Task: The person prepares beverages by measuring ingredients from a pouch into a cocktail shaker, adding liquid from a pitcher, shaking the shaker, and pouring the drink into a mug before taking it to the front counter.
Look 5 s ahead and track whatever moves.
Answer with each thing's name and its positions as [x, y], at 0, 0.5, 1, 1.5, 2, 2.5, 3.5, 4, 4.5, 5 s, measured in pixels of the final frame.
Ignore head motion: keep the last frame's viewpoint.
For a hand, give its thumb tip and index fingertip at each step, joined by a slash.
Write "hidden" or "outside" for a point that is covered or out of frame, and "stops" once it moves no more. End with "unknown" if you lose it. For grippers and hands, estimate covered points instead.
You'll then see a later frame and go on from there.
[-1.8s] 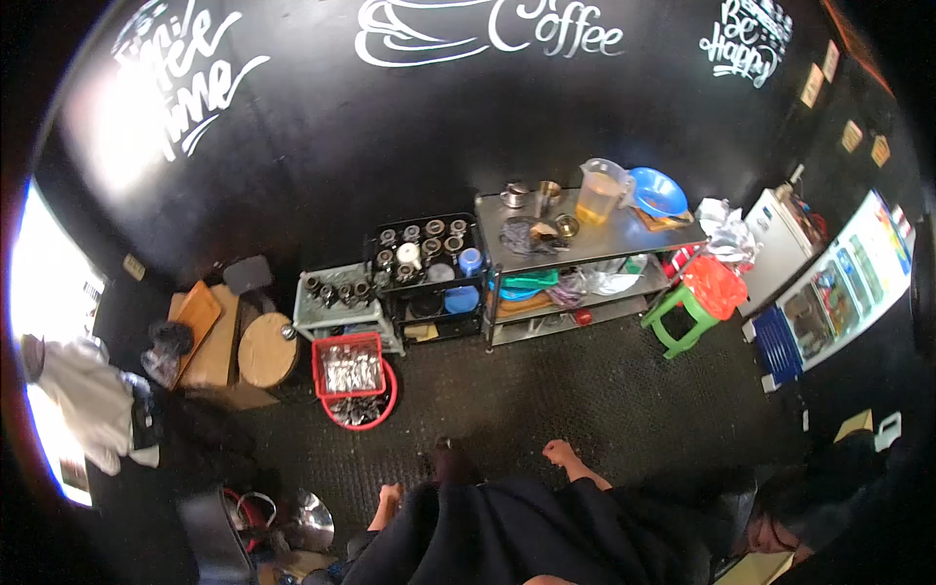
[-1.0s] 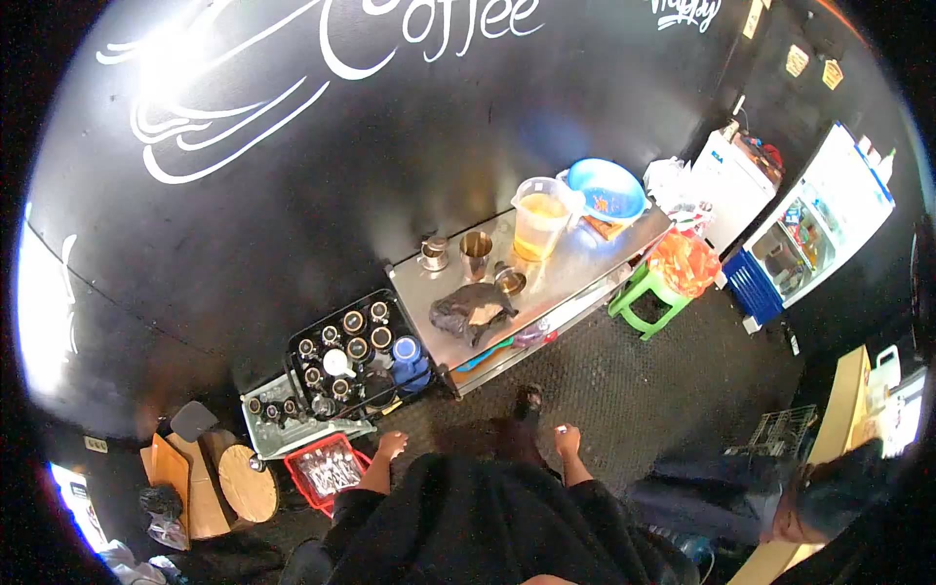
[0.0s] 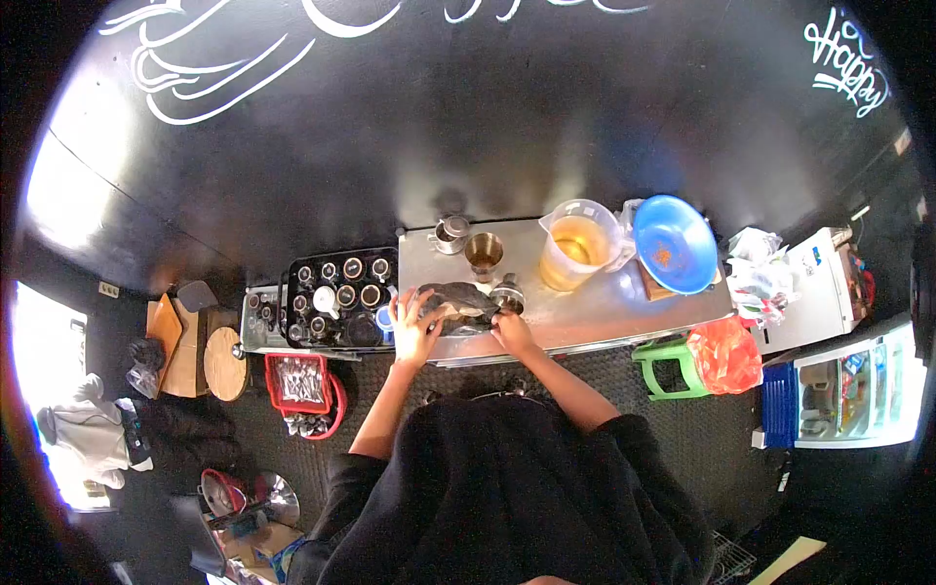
black plastic pouch of powder: [456, 306] [447, 309] [435, 307] [451, 308] [456, 308] [452, 305] [457, 308] [457, 308] [452, 306] [449, 308]
left hand: [442, 323]/[444, 315] [412, 300]/[409, 296] [387, 299]/[387, 299] [438, 308]/[444, 291] [446, 296]/[451, 289] [437, 294]/[443, 288] [447, 301]/[451, 293] [453, 298]/[456, 291] [442, 309]/[446, 305] [438, 311]/[441, 301]
right hand: [493, 327]/[493, 322] [491, 322]/[498, 323] [516, 313]/[520, 321] [510, 305]/[513, 312] [506, 305]/[509, 309] [494, 303]/[497, 308] [495, 296]/[501, 298] [475, 311]/[483, 311] [477, 312]/[473, 309] [467, 309]/[466, 308]

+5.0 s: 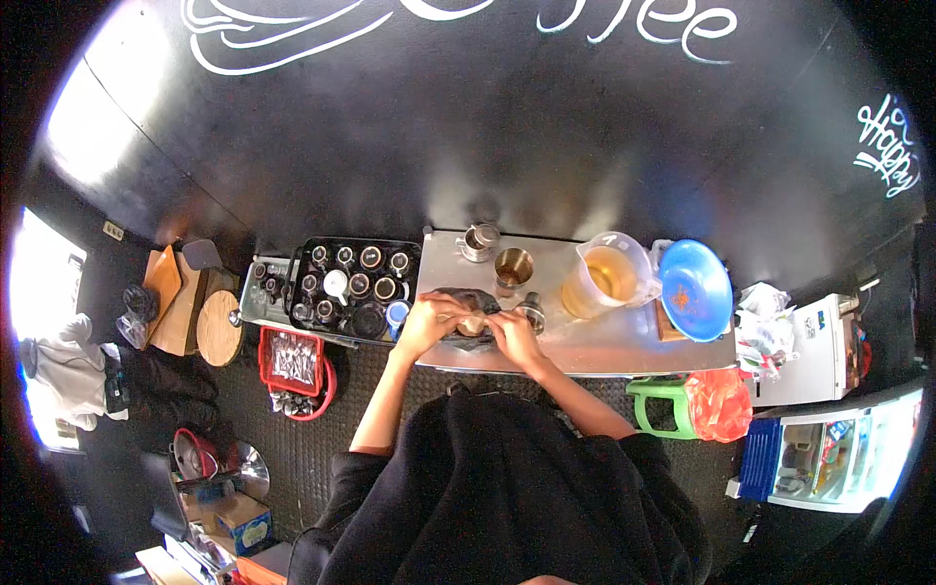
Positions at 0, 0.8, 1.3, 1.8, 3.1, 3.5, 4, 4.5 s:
long metal spoon: hidden [517, 309] [525, 310] [545, 288] [538, 301] [507, 326] hidden hidden
left hand: [462, 321]/[466, 312] [459, 308]/[465, 302] [479, 310]/[480, 301] [461, 306]/[464, 299] [460, 306]/[462, 296] [460, 304]/[459, 299] [474, 337]/[470, 335] [490, 319]/[479, 321]
right hand: [489, 323]/[488, 322] [552, 302]/[547, 313] [558, 305]/[552, 314] [587, 289]/[578, 297] [583, 307]/[573, 303] [537, 324]/[529, 322] [512, 340]/[506, 340] [658, 313]/[645, 305]

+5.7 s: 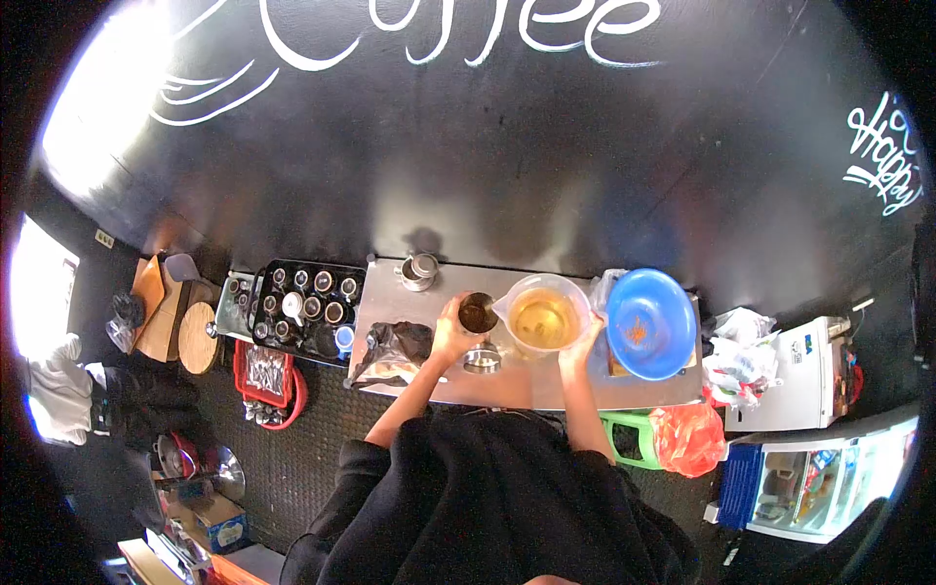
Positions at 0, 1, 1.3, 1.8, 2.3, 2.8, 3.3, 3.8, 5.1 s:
steel cocktail shaker cup: [477, 313] [472, 311] [473, 311] [474, 313] [474, 314] [474, 314] [475, 313] [476, 312] [408, 324]
steel cocktail shaker lid: [481, 357] [481, 357] [481, 357] [481, 357] [481, 357] [481, 357] [481, 357] [481, 357] [471, 303]
clear plastic pitcher: [544, 314] [520, 306] [523, 303] [529, 303] [527, 304] [527, 303] [536, 299] [548, 298] [512, 319]
left hand: [486, 334]/[471, 294] [482, 331]/[468, 292] [481, 332]/[467, 292] [478, 335]/[463, 293] [478, 336]/[463, 295] [478, 336]/[463, 295] [478, 337]/[462, 295] [484, 336]/[465, 298] [424, 355]/[407, 306]
right hand: [595, 313]/[576, 297] [560, 299]/[563, 286] [563, 296]/[566, 286] [566, 288]/[571, 282] [564, 289]/[567, 279] [563, 286]/[564, 276] [575, 278]/[571, 274] [593, 280]/[568, 274] [444, 335]/[474, 295]

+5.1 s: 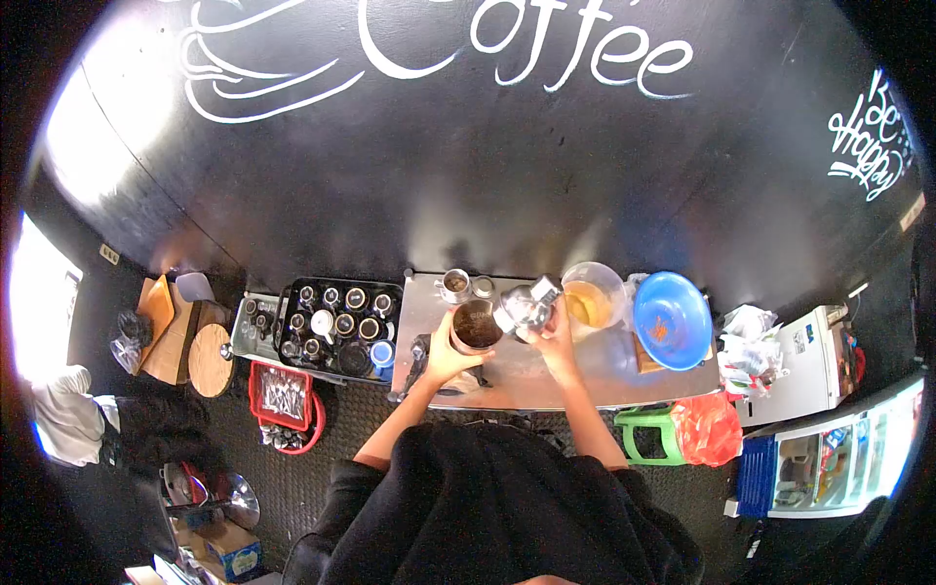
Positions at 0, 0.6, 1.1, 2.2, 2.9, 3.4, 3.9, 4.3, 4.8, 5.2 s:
steel cocktail shaker cup: [474, 326] [465, 338] [471, 330] [569, 259] [578, 246] [565, 237] [541, 271] [525, 303] [531, 314] [517, 317]
steel cocktail shaker lid: [526, 306] [489, 311] [497, 302] [643, 243] [644, 209] [635, 204] [606, 241] [565, 367] [564, 360] [542, 334]
left hand: [492, 354]/[472, 309] [487, 359]/[470, 304] [494, 356]/[477, 294] [472, 279]/[449, 235] [450, 263]/[471, 257] [465, 266]/[487, 262] [483, 263]/[526, 267] [518, 248]/[528, 254] [520, 266]/[532, 274] [509, 285]/[522, 294]
right hand: [519, 330]/[541, 294] [482, 345]/[494, 289] [477, 338]/[496, 279] [608, 248]/[668, 230] [620, 218]/[677, 190] [615, 216]/[681, 192] [556, 274]/[638, 225] [567, 348]/[553, 299] [548, 342]/[560, 298] [530, 342]/[539, 309]

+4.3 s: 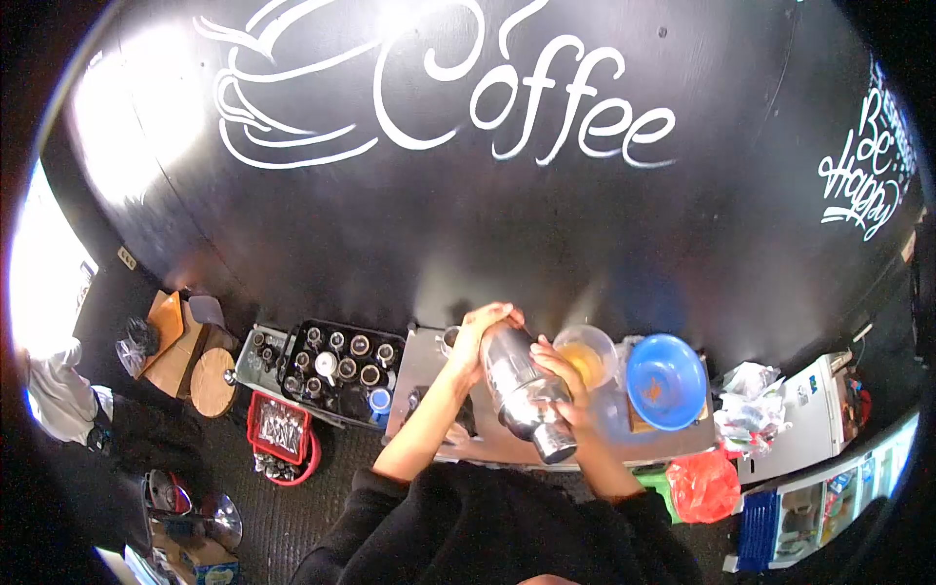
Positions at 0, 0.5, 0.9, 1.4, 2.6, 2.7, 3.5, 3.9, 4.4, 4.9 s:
steel cocktail shaker cup: [507, 360] [514, 371] [505, 374] [519, 365] [512, 387] [528, 367] [533, 342] [532, 333] [507, 365] [532, 371]
steel cocktail shaker lid: [541, 420] [542, 414] [526, 391] [542, 415] [534, 386] [557, 394] [570, 373] [554, 392] [523, 380] [556, 406]
left hand: [505, 310]/[515, 316] [508, 326]/[519, 334] [500, 344]/[512, 353] [512, 325]/[523, 332] [508, 367]/[524, 367] [514, 345]/[526, 349] [518, 313]/[528, 316] [524, 283]/[533, 292] [493, 337]/[505, 340] [517, 329]/[533, 332]
right hand: [541, 403]/[532, 357] [528, 398]/[540, 357] [514, 397]/[522, 366] [515, 396]/[541, 367] [516, 405]/[540, 362] [521, 398]/[554, 351] [539, 380]/[573, 342] [530, 366]/[553, 344] [507, 390]/[527, 353] [528, 398]/[555, 359]

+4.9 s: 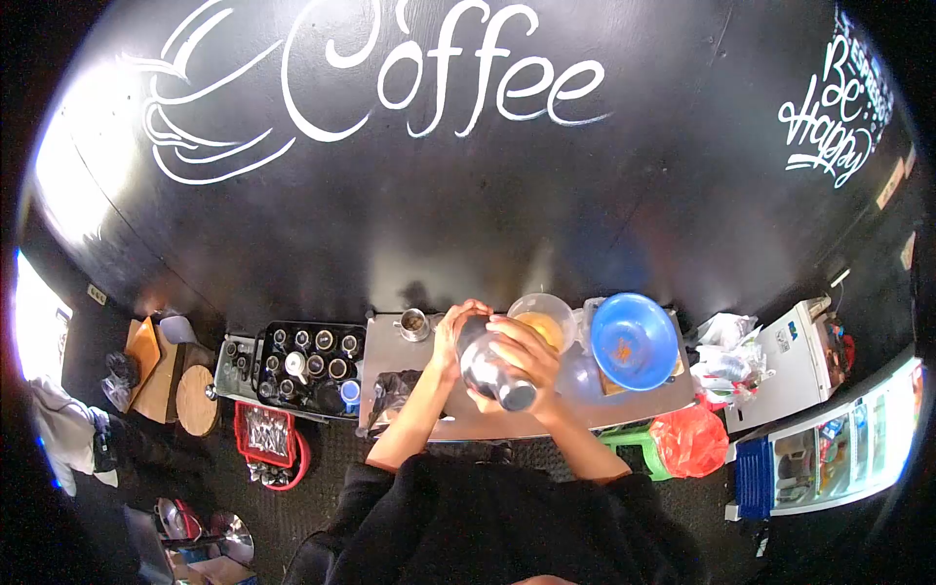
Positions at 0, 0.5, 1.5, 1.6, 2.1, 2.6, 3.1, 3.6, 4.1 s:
steel cocktail shaker cup: [477, 351] [471, 357] [468, 344] [467, 354] [466, 378] [470, 388] [471, 393] [471, 393] [481, 383]
steel cocktail shaker lid: [506, 385] [497, 364] [492, 361] [490, 349] [480, 368] [479, 380] [477, 386] [476, 386] [489, 362]
left hand: [460, 308]/[479, 308] [457, 335]/[472, 336] [453, 319]/[468, 322] [452, 346]/[468, 339] [454, 379]/[463, 375] [489, 394]/[470, 375] [491, 397]/[468, 376] [494, 398]/[467, 380] [502, 395]/[477, 364]
right hand: [470, 381]/[489, 340] [476, 380]/[488, 342] [465, 367]/[480, 328] [467, 364]/[480, 331] [463, 378]/[476, 352] [465, 391]/[483, 363] [468, 399]/[476, 367] [473, 402]/[471, 369] [476, 386]/[497, 340]

